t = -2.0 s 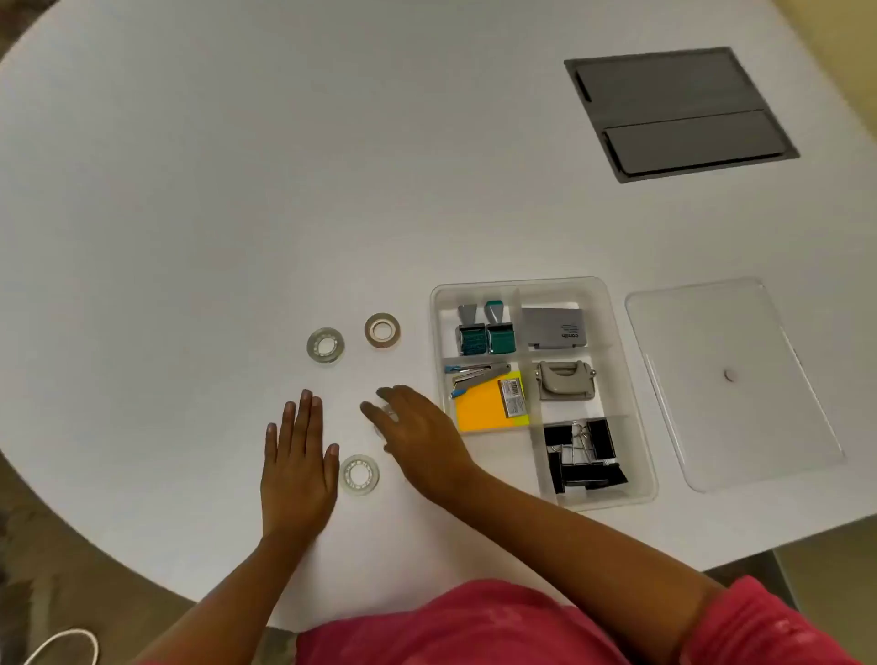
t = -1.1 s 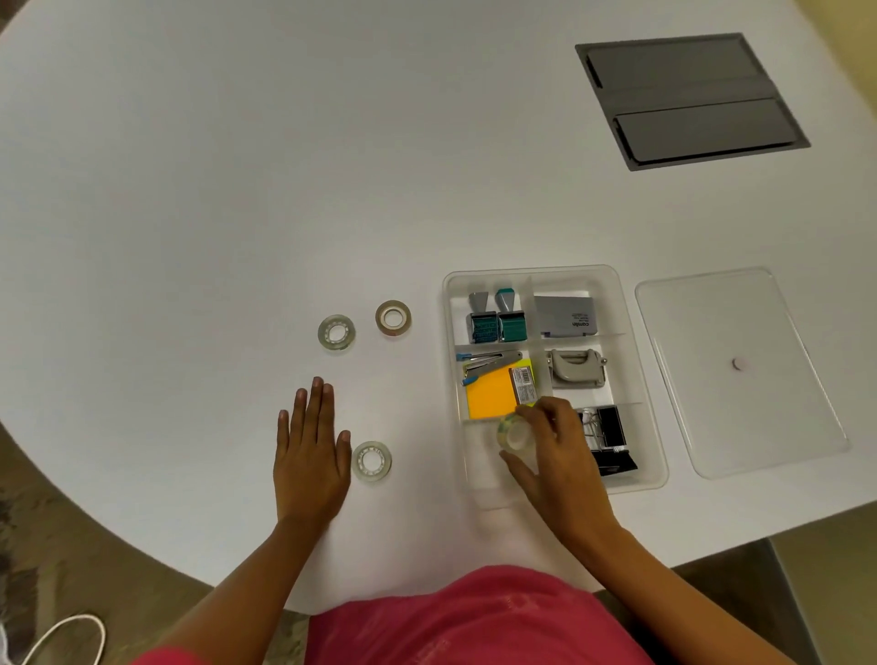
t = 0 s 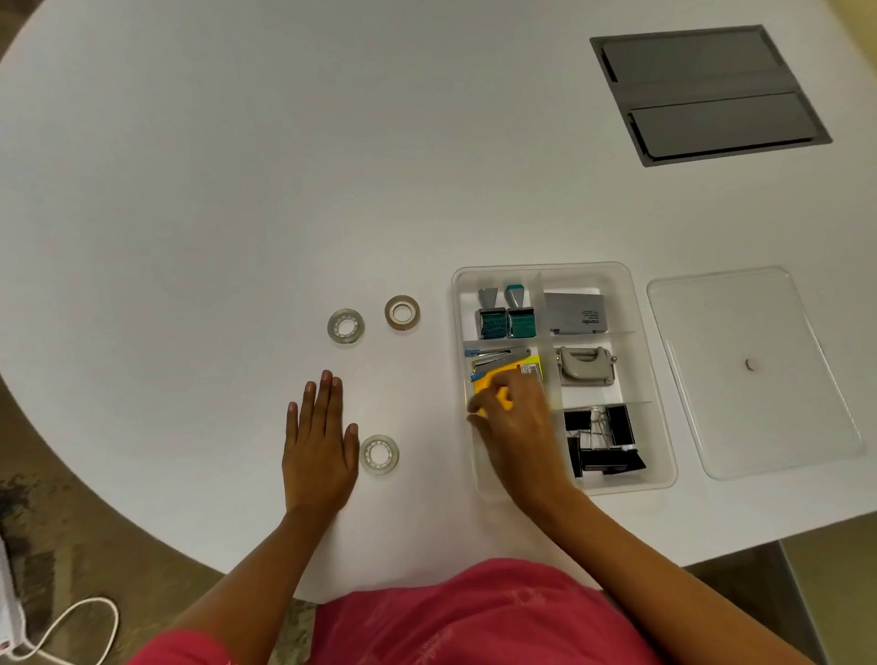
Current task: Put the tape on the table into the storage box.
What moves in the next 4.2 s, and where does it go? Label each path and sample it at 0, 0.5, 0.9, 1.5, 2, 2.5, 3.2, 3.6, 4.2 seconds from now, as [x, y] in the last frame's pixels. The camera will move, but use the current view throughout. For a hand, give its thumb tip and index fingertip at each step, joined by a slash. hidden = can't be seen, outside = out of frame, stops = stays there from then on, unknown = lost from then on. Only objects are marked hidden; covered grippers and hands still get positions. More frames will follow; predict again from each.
clear tape roll: [380, 454] [373, 454] [424, 428] [516, 445] stops
brownish tape roll: [401, 313] [401, 313] [401, 313] [401, 313] [401, 313] [404, 310] [515, 446] [499, 435] hidden
right hand: [477, 423]/[481, 405] [395, 482]/[372, 443] [412, 455]/[424, 404] [507, 481]/[530, 441] [440, 384]/[425, 348] [422, 352]/[400, 319] [503, 486]/[522, 444] [504, 480]/[502, 444] [376, 355]/[358, 318]

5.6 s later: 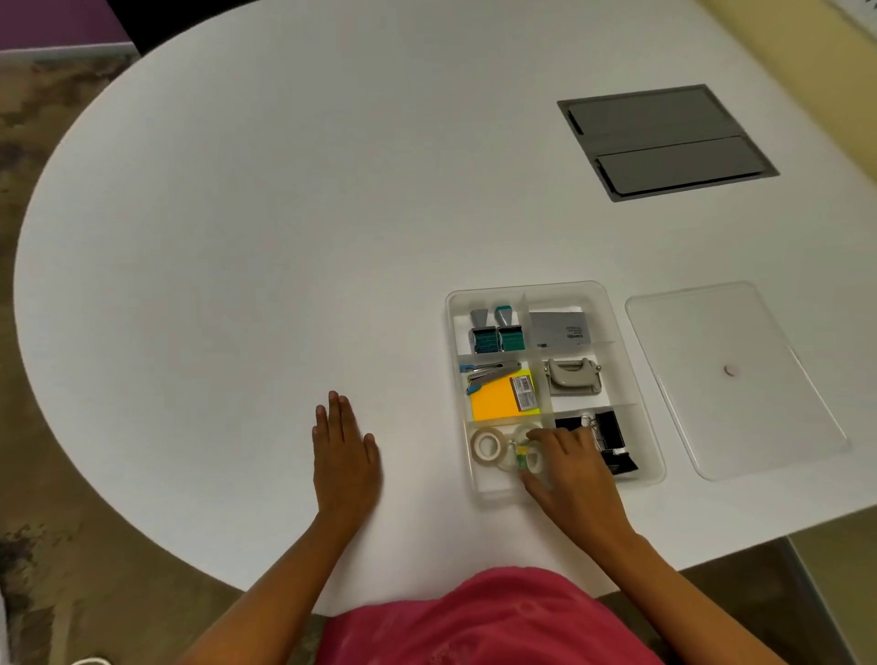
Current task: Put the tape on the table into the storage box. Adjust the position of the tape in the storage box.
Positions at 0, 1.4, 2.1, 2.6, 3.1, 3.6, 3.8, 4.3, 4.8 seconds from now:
brownish tape roll: [488, 446] [505, 449] [506, 451] [506, 451] [500, 446] stops
clear tape roll: [530, 458] [529, 465] [530, 464] [531, 446] [528, 439] stops
left hand: [363, 437]/[339, 404] [495, 484]/[493, 469] [497, 481]/[498, 463] [505, 482]/[493, 457] [504, 473]/[491, 457] [496, 470]/[484, 454] stops
right hand: [525, 478]/[533, 444] [533, 497]/[549, 466] [548, 474]/[549, 456] [551, 455]/[557, 444] [548, 463]/[555, 452] [516, 493]/[530, 460] [527, 476]/[532, 453] [539, 461]/[539, 454] [522, 477]/[540, 455]

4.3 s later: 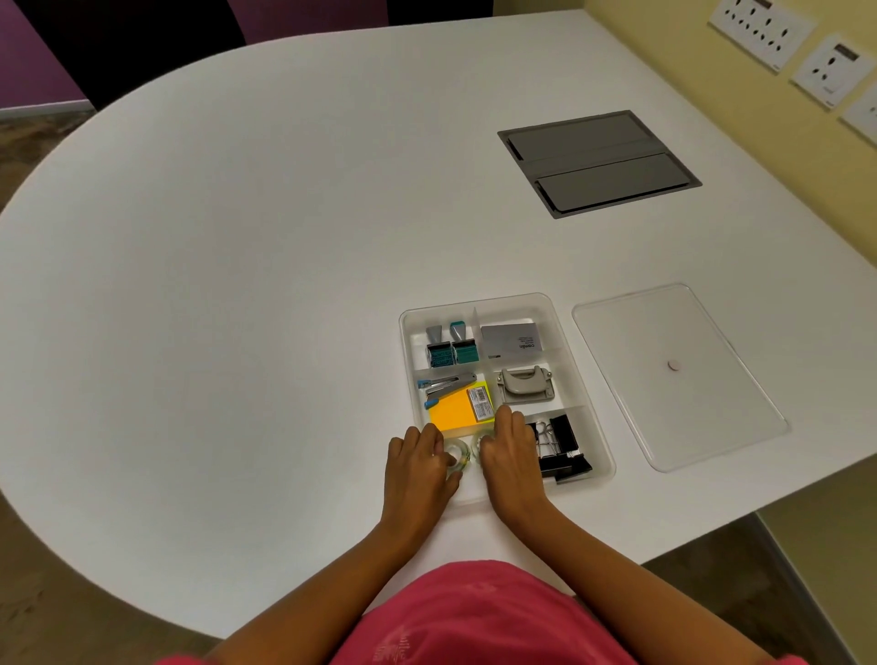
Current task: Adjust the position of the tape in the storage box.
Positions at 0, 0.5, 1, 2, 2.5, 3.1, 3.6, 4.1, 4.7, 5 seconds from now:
left hand: [455, 485]/[439, 466] [457, 486]/[443, 463] [446, 479]/[426, 453] [456, 479]/[455, 462] [426, 433]/[417, 445] stops
right hand: [501, 471]/[499, 464] [486, 488]/[501, 465] [475, 504]/[474, 492] [483, 486]/[478, 470] [490, 487]/[482, 475] [482, 466]/[477, 465] [480, 482]/[477, 471] [481, 470]/[476, 466] [490, 502]/[502, 466] [495, 484]/[504, 464]

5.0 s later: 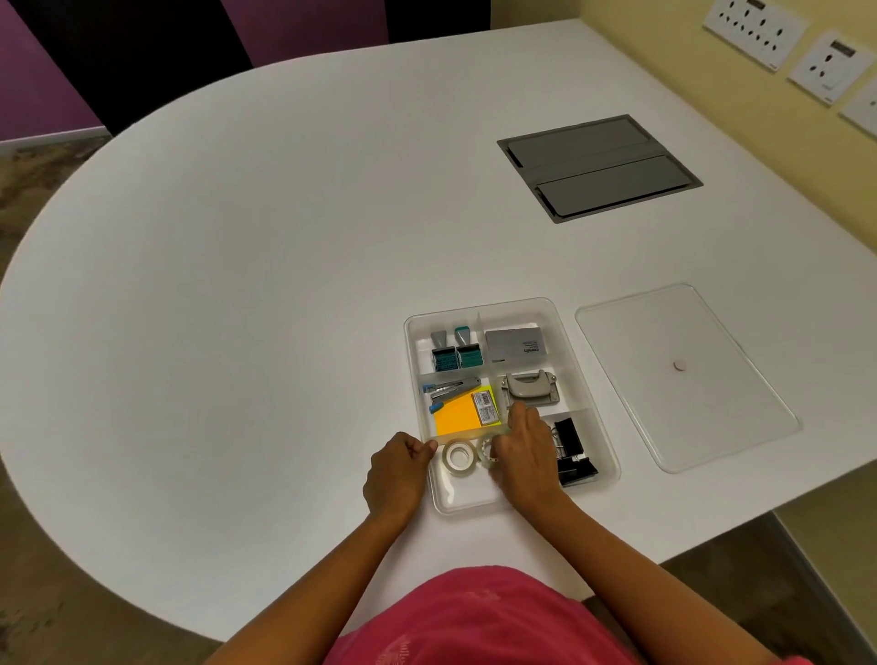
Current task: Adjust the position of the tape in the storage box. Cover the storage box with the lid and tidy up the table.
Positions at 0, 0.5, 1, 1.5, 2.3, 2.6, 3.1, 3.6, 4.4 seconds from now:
clear plastic lid: [681, 370] [681, 370] [681, 370] [681, 370] [681, 370] [681, 370] [681, 370] [682, 370] [573, 308]
left hand: [430, 437]/[420, 450] [430, 435]/[419, 451] [430, 436]/[420, 449] [431, 436]/[418, 449] [431, 436]/[419, 449] [431, 437]/[419, 450] [431, 437]/[418, 450] [431, 437]/[419, 451] [394, 433]/[402, 435]
right hand: [501, 487]/[509, 467] [455, 495]/[451, 455] [463, 499]/[446, 460] [471, 502]/[476, 473] [507, 499]/[510, 470] [508, 486]/[508, 470] [580, 411]/[585, 395] [643, 449]/[650, 443] [642, 412]/[645, 419]

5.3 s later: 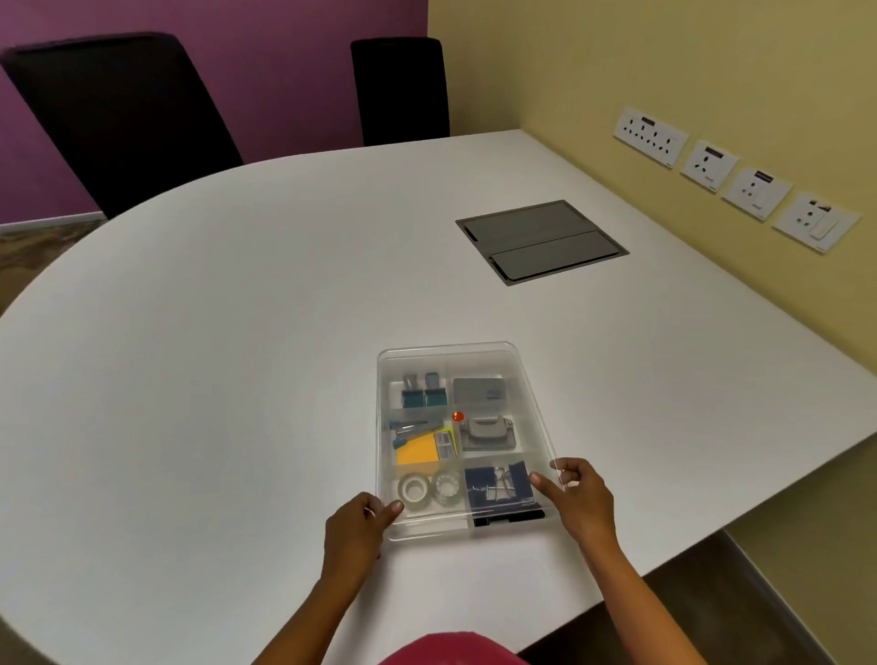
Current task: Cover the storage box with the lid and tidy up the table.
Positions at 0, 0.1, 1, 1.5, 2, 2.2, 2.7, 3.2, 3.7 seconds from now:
left hand: [399, 501]/[382, 525] [404, 503]/[383, 526] [392, 527]/[379, 533] [392, 516]/[379, 533] [387, 397]/[379, 402] [388, 367]/[379, 373] [390, 357]/[383, 371] [410, 379]/[383, 354] [420, 411]/[387, 383]
right hand: [532, 474]/[553, 465] [535, 481]/[555, 472] [548, 509]/[552, 511] [544, 501]/[557, 506] [514, 391]/[525, 397] [505, 367]/[516, 372] [506, 363]/[515, 367] [498, 377]/[516, 359] [493, 403]/[517, 374]

